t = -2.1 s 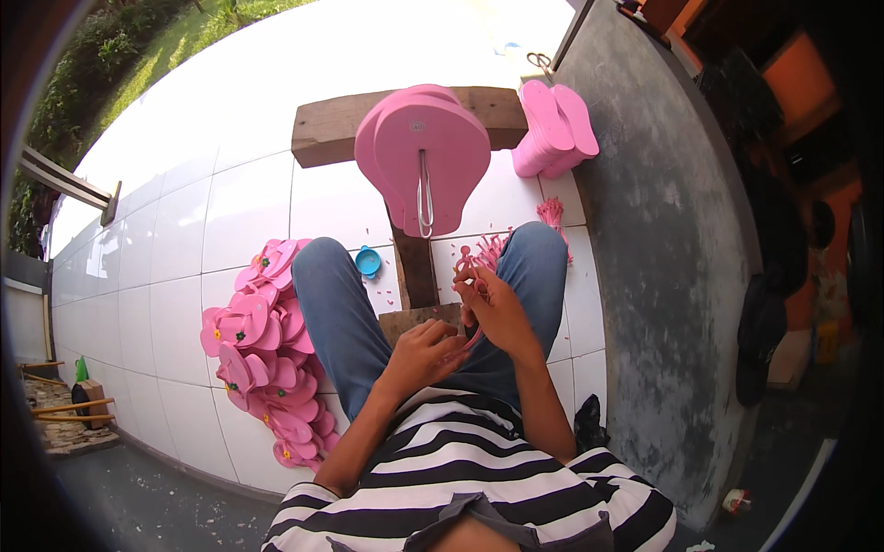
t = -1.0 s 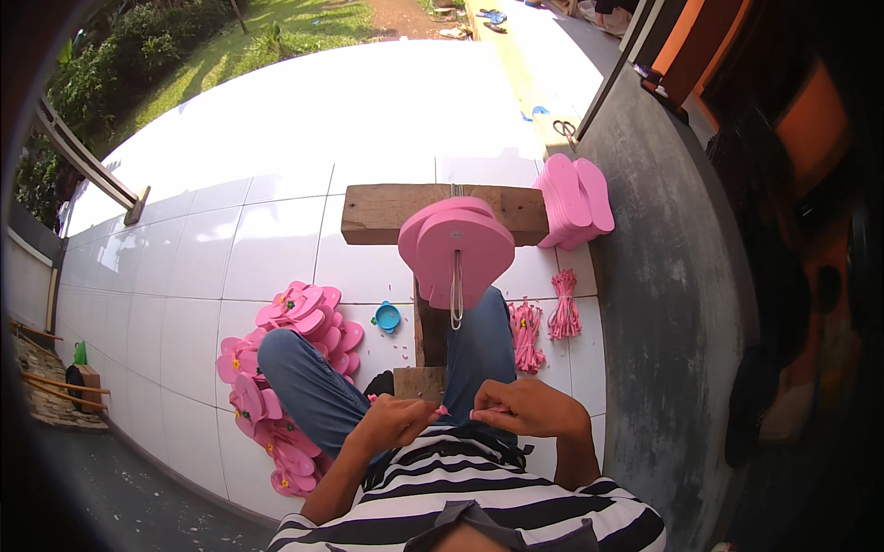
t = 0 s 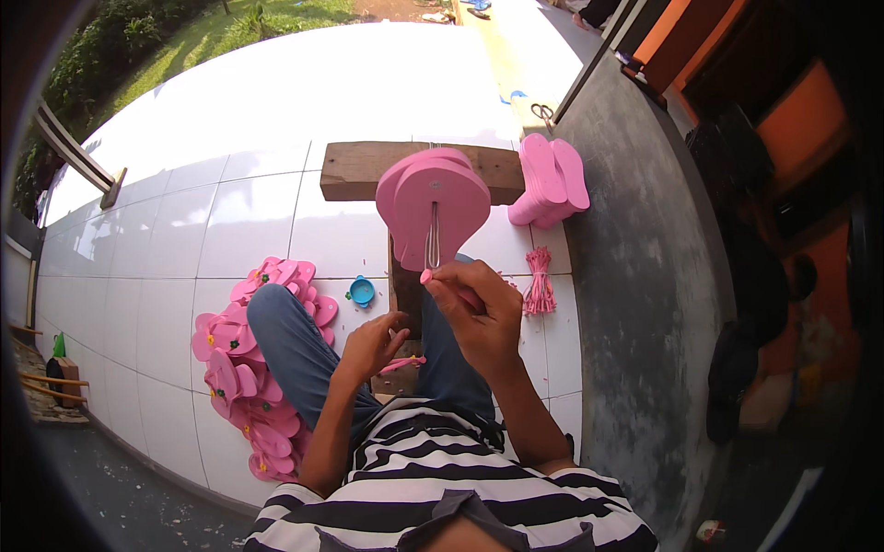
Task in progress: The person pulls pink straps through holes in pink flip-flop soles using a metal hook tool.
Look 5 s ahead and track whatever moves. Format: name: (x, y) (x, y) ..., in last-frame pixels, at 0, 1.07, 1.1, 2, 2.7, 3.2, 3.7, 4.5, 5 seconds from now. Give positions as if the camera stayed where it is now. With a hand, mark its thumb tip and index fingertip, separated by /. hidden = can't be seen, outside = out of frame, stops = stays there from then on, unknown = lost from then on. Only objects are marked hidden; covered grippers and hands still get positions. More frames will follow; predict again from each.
pink flip-flop sole: (441, 214) (441, 236) (443, 236) (440, 286) (443, 357) (441, 323) (492, 302) (473, 331) (451, 323)
pink strap with green flower: (463, 293) (459, 266) (465, 272) hidden (396, 376) (448, 405) (432, 361) (448, 372) hidden
left hand: (405, 333)/(403, 321) (434, 221)/(423, 194) (434, 222)/(425, 196) (415, 284)/(415, 264) (430, 358)/(420, 335) (429, 337)/(415, 313) (391, 326)/(369, 302) unknown
right hand: (433, 288)/(438, 272) (469, 239)/(499, 204) (473, 234)/(513, 193) (428, 293)/(448, 269) (441, 358)/(484, 323) (440, 340)/(420, 348) (524, 305)/(499, 279) (450, 334)/(459, 302) (433, 322)/(447, 285)

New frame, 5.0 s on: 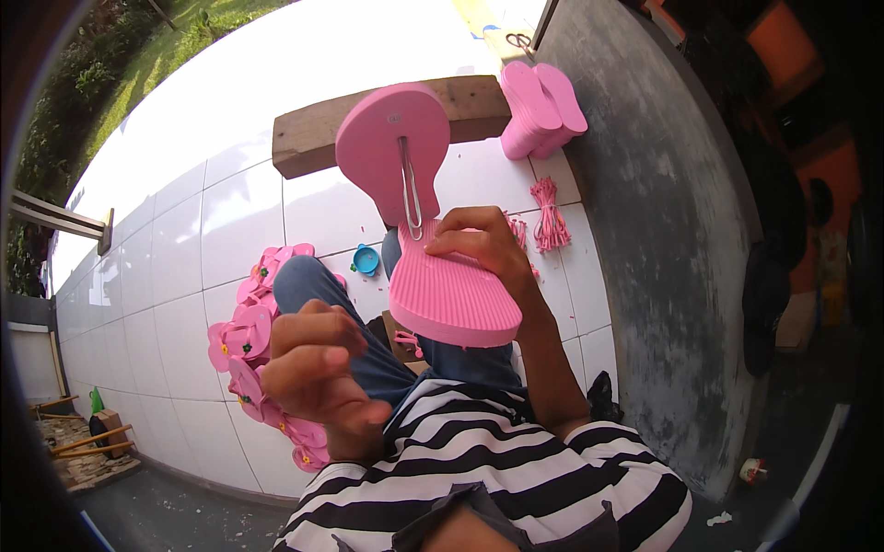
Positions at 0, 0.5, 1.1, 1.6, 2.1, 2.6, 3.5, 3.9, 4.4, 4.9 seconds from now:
pink flip-flop sole: (449, 287) (447, 269) (429, 156) (432, 147) (432, 147) (432, 147) (427, 147) (429, 159) (419, 187) (431, 177)
pink strap with green flower: hidden hidden (465, 293) (454, 255) (453, 283) (437, 274) (445, 259) (424, 236) (440, 243) (445, 281)
left hand: (395, 399)/(329, 351) (431, 266)/(399, 239) (401, 161)/(366, 158) (452, 281)/(443, 271) (439, 312)/(451, 298) (412, 290)/(428, 270) (356, 118)/(345, 85) (400, 154)/(386, 122) (406, 212)/(381, 170) (411, 145)/(446, 155)
right hand: (429, 290)/(433, 246) (434, 272)/(455, 235) (428, 193)/(478, 127) (458, 291)/(458, 266) (458, 324)/(457, 327) (514, 276)/(515, 257) (435, 242)/(446, 227) (424, 249)/(427, 229) (458, 215)/(475, 181) (429, 197)/(441, 124)

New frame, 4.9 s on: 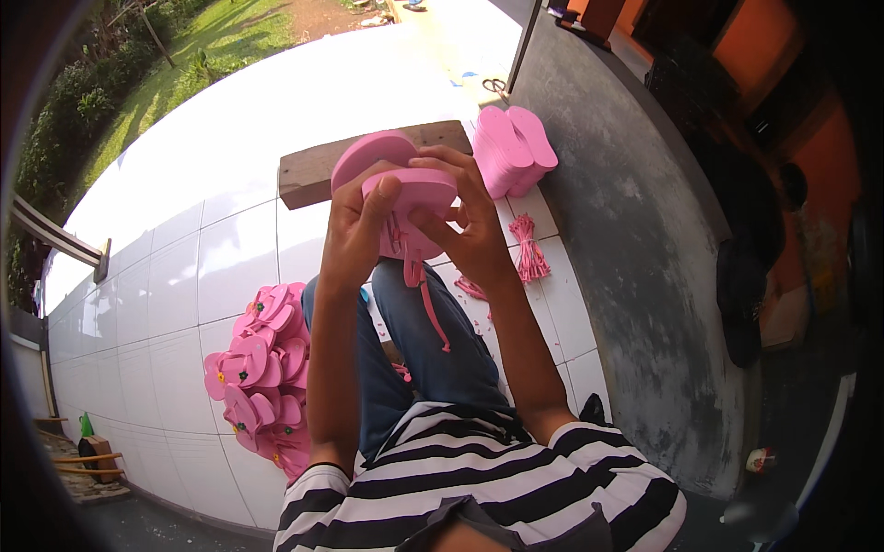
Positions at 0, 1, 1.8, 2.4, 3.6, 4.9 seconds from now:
pink flip-flop sole: (410, 210) (457, 375) (398, 301) (386, 281) (365, 253) (373, 200)
pink strap with green flower: (423, 293) (458, 432) (399, 347) hidden (395, 309) (379, 277)
left hand: (391, 178)/(420, 188) (446, 362)/(454, 344) (378, 281)/(375, 262) (408, 291)/(361, 270) (386, 264)/(337, 229) (474, 342)/(490, 309)
right hand: (408, 224)/(415, 163) (436, 363)/(434, 321) (429, 337)/(434, 317) (421, 275)/(426, 256) (408, 272)/(416, 254) (451, 334)/(444, 315)

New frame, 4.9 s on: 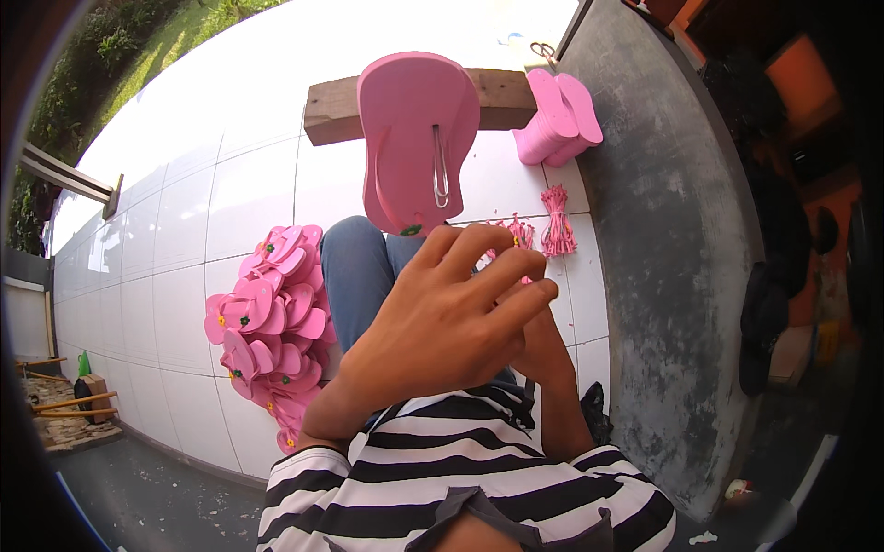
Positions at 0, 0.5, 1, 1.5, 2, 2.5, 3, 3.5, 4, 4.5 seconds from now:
pink flip-flop sole: (417, 141) (417, 141) (417, 141) (427, 154) (419, 146) (422, 185) (442, 326) (436, 307) (574, 304) (566, 324)
pink strap with green flower: (410, 229) (411, 232) (430, 223) (422, 224) (427, 216) (432, 252) (451, 387) (451, 358) (575, 311) (569, 328)
pink strap with yellow flower: (415, 331) (415, 331) (415, 331) (415, 331) (415, 331) (415, 331) (415, 331) (415, 331) (415, 331) (434, 293)
left hand: (513, 323)/(539, 289) (466, 255)/(469, 245) (372, 180)/(354, 145) (415, 137)/(398, 103) (400, 120)/(381, 100) (417, 180)/(395, 148) (443, 330)/(418, 302) (401, 261)/(387, 241) (424, 318)/(422, 299) (430, 306)/(431, 297)
right hand: (481, 304)/(476, 282) (477, 244)/(490, 216) (476, 213)/(460, 210) (452, 221)/(446, 222) (459, 169)/(461, 178) (466, 169)/(437, 142) (461, 340)/(470, 290) (475, 315)/(464, 299) (576, 321)/(568, 325) (562, 331)/(583, 331)

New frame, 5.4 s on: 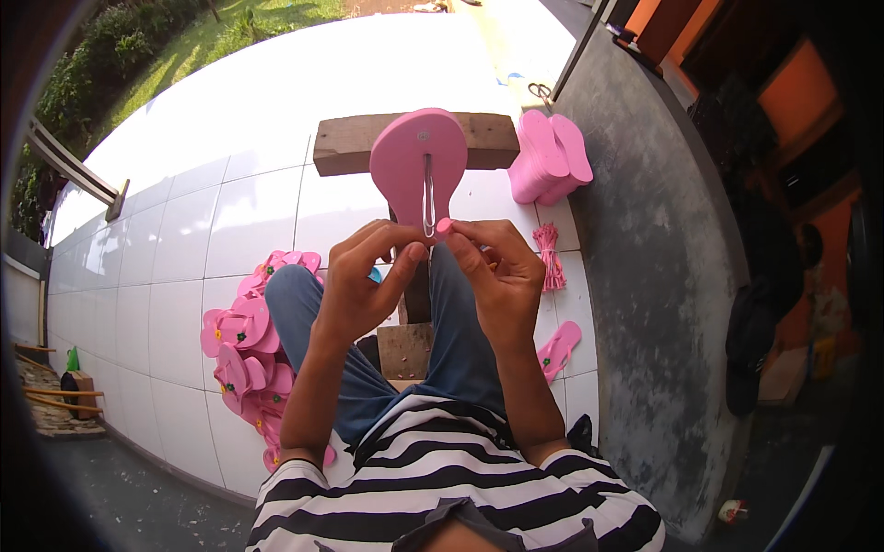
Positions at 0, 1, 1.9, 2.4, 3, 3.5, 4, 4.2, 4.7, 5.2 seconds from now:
pink flip-flop sole: (420, 166) (415, 170) (429, 211) (428, 330) (438, 299) (489, 296) (455, 272) (462, 261) (448, 161) (449, 167)
pink strap with yellow flower: (446, 230) (556, 272) (419, 197) (454, 318) (449, 307) hidden hidden hidden (449, 213) (435, 274)
left hand: (421, 252)/(422, 243) (417, 140)/(412, 122) (431, 209)/(425, 183) (430, 337)/(416, 310) (427, 315)/(408, 288) (418, 310)/(398, 272) (430, 280)/(414, 258) (435, 271)/(417, 246) (414, 160)/(388, 158) (432, 320)/(429, 311)
right hand: (453, 243)/(451, 221) (459, 226)/(441, 207) (454, 195)/(430, 186) (463, 343)/(483, 319) (455, 331)/(411, 318) (463, 304)/(488, 271) (444, 284)/(470, 253) (449, 275)/(476, 238) (436, 186)/(501, 152) (431, 311)/(438, 300)

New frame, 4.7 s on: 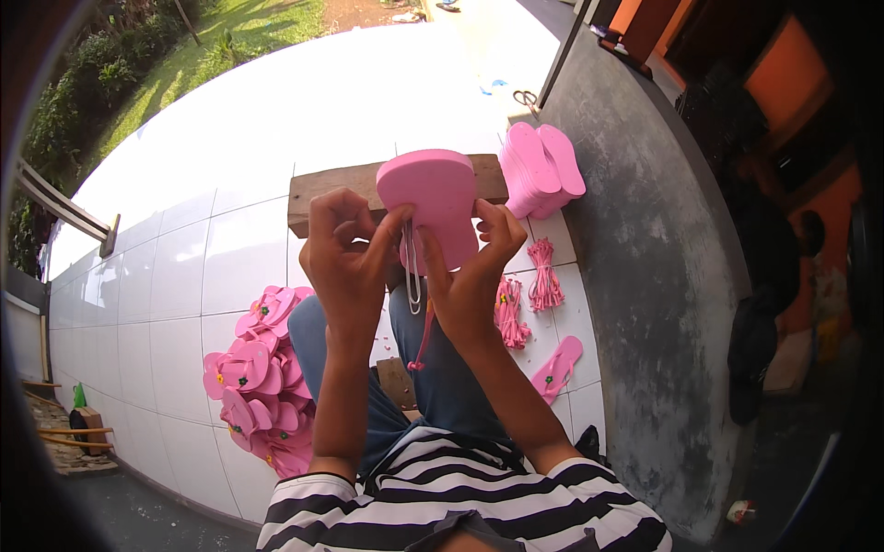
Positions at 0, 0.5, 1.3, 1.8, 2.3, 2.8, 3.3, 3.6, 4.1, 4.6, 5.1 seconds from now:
pink flip-flop sole: (431, 207) (433, 213) (433, 213) (433, 213) (433, 213) (435, 215) (442, 244) (443, 252) (430, 282) (435, 399) (427, 381)
pink strap with yellow flower: (423, 335) (429, 319) (432, 309) (441, 345) (437, 329) (436, 302) (414, 330) (410, 351) (392, 388) (430, 462) (429, 455)
left hand: (395, 208)/(366, 208) (429, 353)/(426, 343) (391, 335)/(387, 335) (431, 345)/(422, 343) (346, 210)/(342, 206) (412, 183)/(401, 170) (416, 254)/(408, 233) (425, 243)/(441, 234) (444, 234)/(452, 230) (426, 371)/(437, 360) (410, 334)/(416, 330)
right hand: (420, 230)/(487, 190) (427, 345)/(434, 333) (467, 334)/(471, 317) (438, 343)/(431, 331) (433, 305)/(442, 293) (428, 307)/(436, 300) (441, 291)/(450, 276) (447, 260)/(464, 187) (424, 249)/(432, 214) (431, 391)/(457, 352) (419, 420)/(429, 418)

